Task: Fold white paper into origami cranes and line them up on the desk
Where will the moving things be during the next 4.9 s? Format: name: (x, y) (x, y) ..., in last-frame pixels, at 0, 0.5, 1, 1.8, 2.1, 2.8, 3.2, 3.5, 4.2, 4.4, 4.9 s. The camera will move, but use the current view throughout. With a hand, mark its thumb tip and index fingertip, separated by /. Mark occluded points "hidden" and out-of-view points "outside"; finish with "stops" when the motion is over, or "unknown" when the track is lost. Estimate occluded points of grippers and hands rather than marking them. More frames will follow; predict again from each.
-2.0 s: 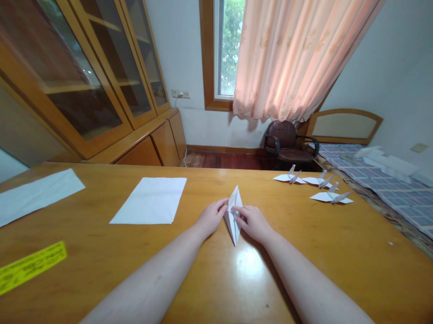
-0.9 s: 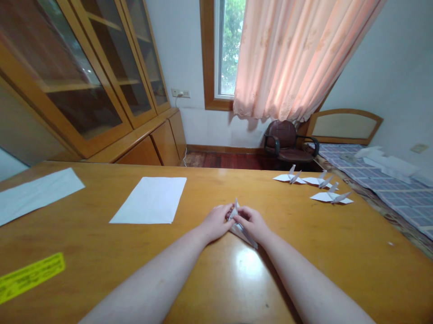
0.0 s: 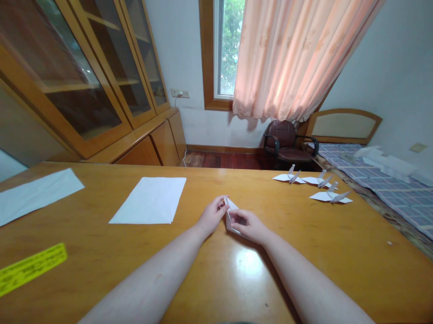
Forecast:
partly folded white paper crane: (232, 216) (231, 218) (232, 217) (233, 217) (231, 217) (232, 219) (229, 223) stops
left hand: (229, 206)/(230, 198) (229, 208)/(228, 198) (231, 223)/(231, 200) (226, 217)/(228, 204) (230, 220)/(225, 196) (228, 216)/(227, 193) (225, 206)/(226, 202) (223, 202)/(224, 203) (219, 199)/(220, 201) (218, 199)/(219, 201) (219, 197)/(216, 199)
right hand: (231, 226)/(227, 217) (234, 221)/(235, 224) (235, 218)/(238, 221) (240, 216)/(238, 214) (236, 219)/(233, 213) (233, 234)/(231, 208) (232, 240)/(226, 216) (232, 241)/(226, 217) stops

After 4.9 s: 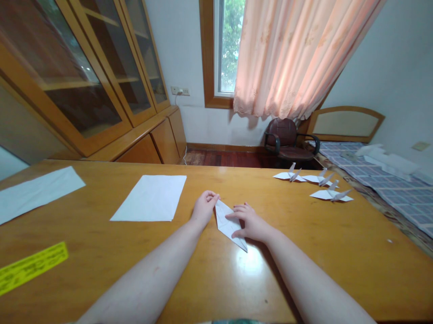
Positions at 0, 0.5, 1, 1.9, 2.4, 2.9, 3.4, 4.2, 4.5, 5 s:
left hand: (220, 195)/(216, 197) (218, 195)/(216, 194) (216, 195)/(215, 193) (216, 196)/(216, 193) (216, 196)/(215, 192) (213, 196)/(215, 192) (216, 197)/(213, 191) (219, 195)/(216, 191) (219, 196)/(216, 191) (225, 203)/(221, 192)
right hand: (232, 240)/(226, 218) (232, 240)/(226, 217) (232, 240)/(226, 217) (232, 240)/(226, 217) (232, 240)/(226, 217) (231, 241)/(226, 217) (232, 241)/(226, 217) (231, 240)/(226, 217) (232, 240)/(226, 218) (232, 228)/(228, 213)

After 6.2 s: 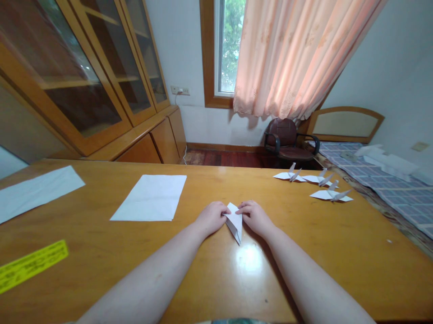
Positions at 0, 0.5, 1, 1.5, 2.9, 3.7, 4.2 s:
partly folded white paper crane: (234, 220) (234, 219) (232, 215) (233, 214) (238, 208) (234, 206) (235, 213)
left hand: (224, 216)/(231, 215) (227, 214)/(228, 215) (227, 212)/(224, 206) (226, 208)/(225, 209) (238, 218)/(241, 203) (231, 206)/(231, 196) (229, 216)/(234, 203)
right hand: (243, 214)/(235, 215) (238, 213)/(235, 213) (239, 211)/(237, 211) (239, 212)/(238, 205) (242, 206)/(241, 206) (239, 208)/(240, 198) (241, 211)/(243, 200)

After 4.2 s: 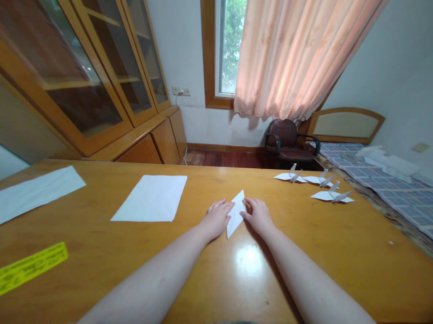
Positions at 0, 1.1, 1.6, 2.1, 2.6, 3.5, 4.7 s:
left hand: (229, 217)/(235, 204) (235, 224)/(237, 203) (236, 222)/(238, 205) (229, 215)/(235, 213) (233, 222)/(240, 214) (238, 224)/(237, 225) (232, 218)/(234, 220)
right hand: (242, 212)/(244, 200) (237, 218)/(234, 210) (241, 214)/(238, 215) (238, 221)/(237, 217) (243, 210)/(236, 207) (246, 208)/(238, 204) (242, 207)/(238, 206)

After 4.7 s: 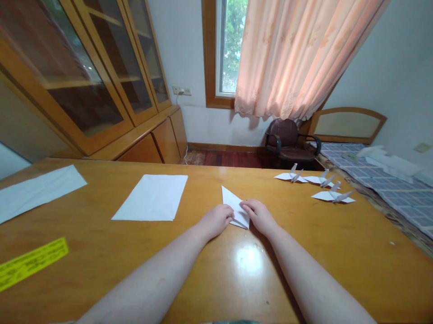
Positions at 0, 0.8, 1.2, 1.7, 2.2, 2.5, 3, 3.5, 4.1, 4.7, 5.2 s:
left hand: (233, 218)/(234, 220) (221, 214)/(228, 202) (227, 214)/(234, 210) (226, 210)/(229, 201) (225, 209)/(226, 199) (227, 208)/(228, 199) (227, 202)/(229, 199) (227, 207)/(228, 209) (218, 204)/(224, 200) (223, 204)/(230, 202) (225, 209)/(229, 200)
right hand: (243, 206)/(239, 206) (236, 229)/(234, 205) (245, 212)/(239, 210) (247, 205)/(247, 211) (241, 209)/(242, 212) (241, 209)/(238, 212) (240, 213)/(235, 212) (239, 216)/(235, 213) (236, 222)/(235, 213) (234, 223)/(231, 209) (234, 221)/(231, 210)

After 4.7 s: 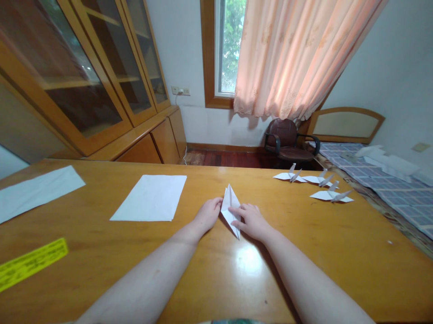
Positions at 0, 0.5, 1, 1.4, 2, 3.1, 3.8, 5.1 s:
left hand: (221, 204)/(228, 202) (224, 210)/(227, 200) (224, 211)/(227, 200) (225, 211)/(227, 204) (227, 210)/(225, 205) (227, 211)/(223, 211) (227, 210)/(221, 209) (228, 213)/(229, 199)
right hand: (232, 223)/(229, 209) (233, 221)/(230, 210) (233, 223)/(236, 215) (234, 222)/(234, 212) (237, 216)/(234, 209) (231, 227)/(232, 210) stops

